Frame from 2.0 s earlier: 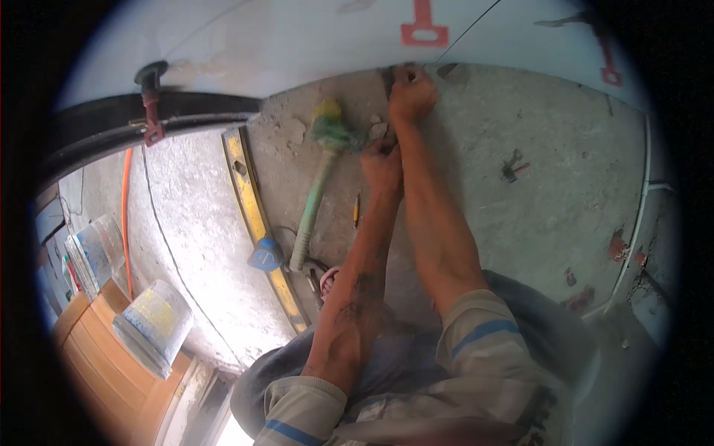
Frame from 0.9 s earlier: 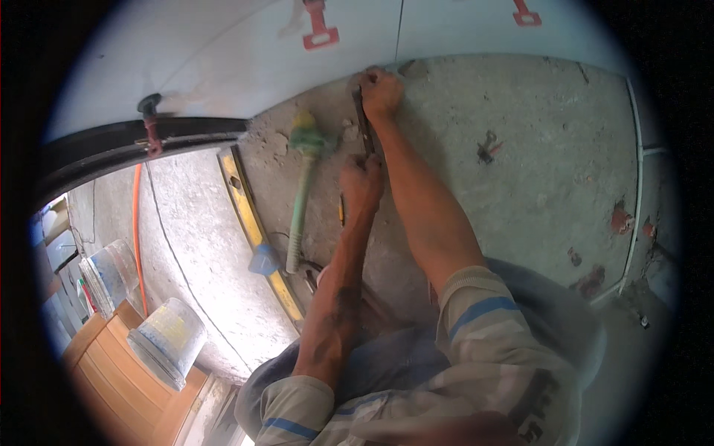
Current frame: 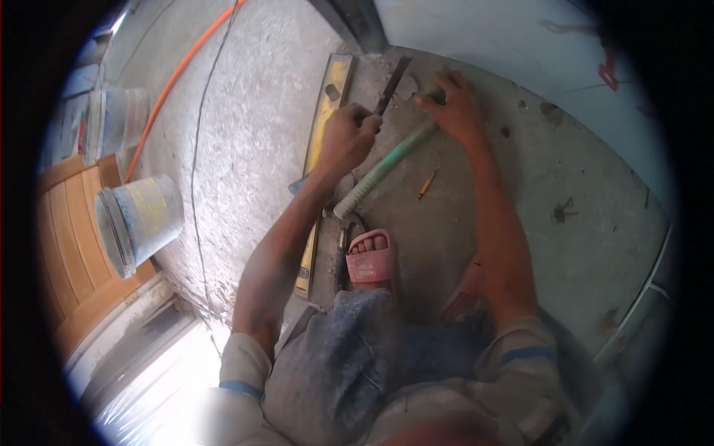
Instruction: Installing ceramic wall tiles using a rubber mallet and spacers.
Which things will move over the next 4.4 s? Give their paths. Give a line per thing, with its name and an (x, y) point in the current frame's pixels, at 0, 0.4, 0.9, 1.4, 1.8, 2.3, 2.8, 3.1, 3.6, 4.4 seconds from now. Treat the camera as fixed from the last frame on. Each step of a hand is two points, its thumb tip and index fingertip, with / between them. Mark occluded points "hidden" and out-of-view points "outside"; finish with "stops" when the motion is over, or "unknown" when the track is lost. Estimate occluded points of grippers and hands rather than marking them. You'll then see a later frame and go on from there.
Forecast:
green rubber mallet: (404, 147) (410, 148) (414, 174) stops
dark steel chisel: (388, 91) (392, 92) (402, 89) (403, 90) (405, 89) (404, 88) (399, 90) (402, 88) (399, 89) (393, 84)
yellow sponge: (443, 89) (443, 89) (443, 89) (443, 89) (443, 89) (443, 89) (462, 83) stops
left hand: (378, 121)/(372, 125) (388, 112)/(382, 116) (400, 109)/(392, 113) (399, 114)/(394, 117) (397, 114)/(393, 117) (399, 115)/(392, 118) (394, 113)/(387, 116) (394, 113)/(387, 117) (390, 115)/(383, 116) (383, 111)/(376, 116)
right hand: (425, 94)/(441, 75) (434, 117)/(458, 92) (438, 122)/(449, 119) (401, 103)/(409, 105) (397, 105)/(407, 109) (405, 98)/(417, 101) (421, 100)/(434, 90) (404, 109)/(413, 108) (391, 107)/(399, 113) (386, 105)/(391, 110)

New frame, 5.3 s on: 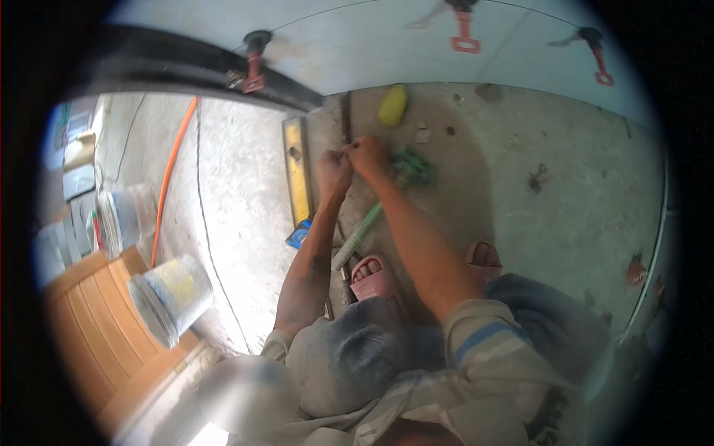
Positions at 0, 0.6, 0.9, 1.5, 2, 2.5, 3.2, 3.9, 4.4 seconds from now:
dark steel chisel: (346, 126) (349, 129) (346, 129) (348, 128) (348, 128) (349, 129) (344, 127) (344, 130) (345, 106)
left hand: (345, 153)/(341, 158) (348, 152)/(344, 154) (347, 154)/(345, 157) (350, 152)/(349, 156) (350, 153)/(349, 157) (352, 153)/(349, 157) (354, 152)/(344, 158) (347, 158)/(341, 158) (363, 123)/(364, 120)

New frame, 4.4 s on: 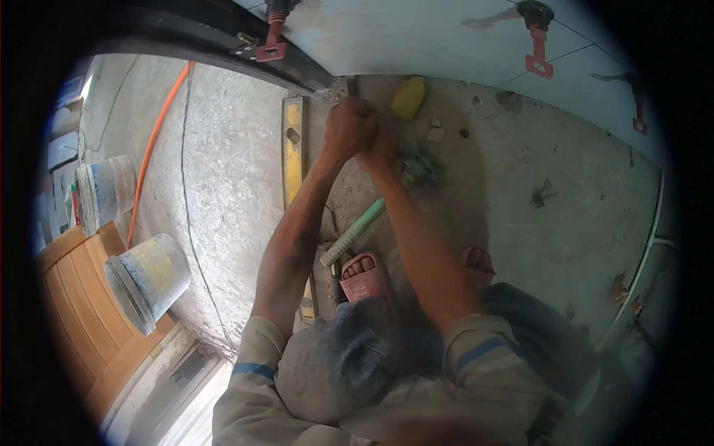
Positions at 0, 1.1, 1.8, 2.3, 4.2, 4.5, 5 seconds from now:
dark steel chisel: (353, 89) (355, 115) (360, 113) (358, 104) hidden (354, 119) hidden
squarish tile shard: (435, 135) hidden (337, 93) (338, 91) (320, 111) stops
left hand: (374, 112)/(375, 108) (417, 113)/(411, 100) (343, 92)/(335, 94) (351, 119)/(348, 112) (372, 90)/(372, 93) (432, 128)/(436, 119) (369, 86)/(366, 80)
right hand: (353, 133)/(361, 129) (350, 133)/(361, 137) (357, 134)/(365, 137) (356, 137)/(366, 139) (358, 136)/(369, 142) (348, 140)/(358, 146) (358, 145)/(365, 150)

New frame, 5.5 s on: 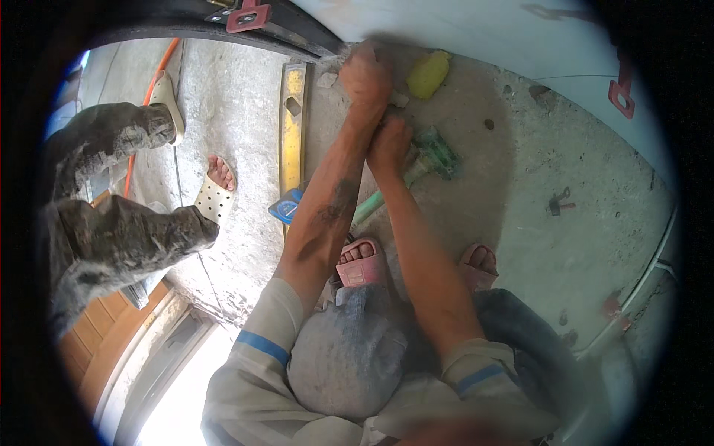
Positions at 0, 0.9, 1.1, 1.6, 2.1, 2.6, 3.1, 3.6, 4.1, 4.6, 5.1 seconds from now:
left hand: (385, 53)/(376, 48) (385, 49)/(374, 46) (380, 57)/(375, 52) (380, 57)/(377, 49) (376, 57)/(375, 50) (372, 59)/(376, 48) (373, 58)/(377, 49) (371, 63)/(374, 49) (367, 57)/(369, 47) stops
right hand: (370, 118)/(374, 123) (366, 120)/(372, 124) (369, 121)/(373, 126) (370, 120)/(374, 125) (369, 118)/(372, 124) (368, 116)/(370, 119) (363, 113)/(368, 124) (360, 111)/(362, 121) stops

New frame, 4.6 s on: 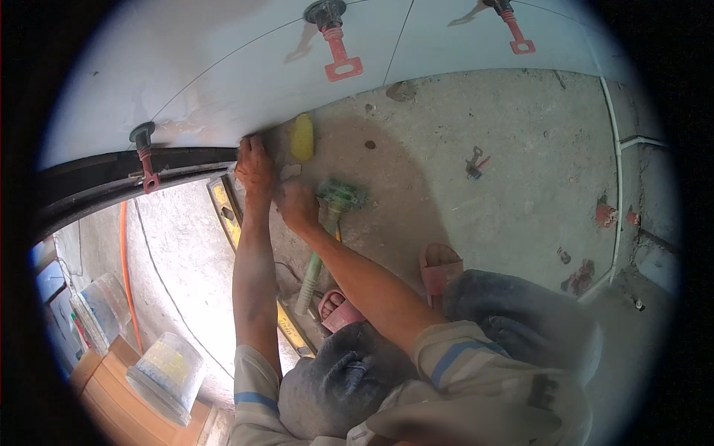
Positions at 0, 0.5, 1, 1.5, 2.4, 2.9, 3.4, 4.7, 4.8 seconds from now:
dark steel chisel: hidden hidden (260, 149) (264, 157) (271, 197) stops
left hand: (262, 151)/(258, 143) (261, 151)/(259, 144) (262, 159)/(251, 154) (269, 168)/(262, 169) (330, 293)/(316, 284) (330, 280)/(324, 268) (336, 287)/(322, 276) (125, 143)/(92, 104) (127, 140)/(88, 103)
right hand: (276, 191)/(281, 200) (276, 193)/(283, 199) (277, 197)/(285, 195) (280, 199)/(287, 197) (406, 26)/(434, 36) unknown

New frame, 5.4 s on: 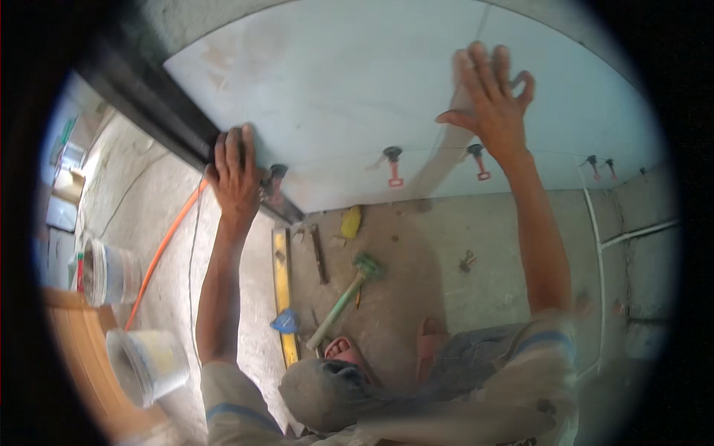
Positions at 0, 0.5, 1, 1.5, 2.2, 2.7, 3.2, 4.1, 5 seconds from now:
green rubber mallet: (347, 295) (347, 295) (347, 295) (346, 291) (202, 193) (206, 182) (212, 168) (360, 307) (352, 289)
left hand: (255, 168)/(248, 128) (250, 167)/(248, 128) (262, 226)/(255, 206) (340, 312)/(335, 302) (177, 197)/(181, 176) (177, 172)/(185, 156) (178, 169)/(185, 161) (340, 320)/(339, 307) (336, 305)/(328, 292)
right hand: (442, 126)/(457, 60) (422, 135)/(428, 87) (319, 158)/(289, 121) (307, 158)/(288, 117) (316, 159)/(296, 116) (316, 147)/(289, 116) (312, 149)/(288, 117) (435, 75)/(468, 37) (439, 124)/(451, 70)

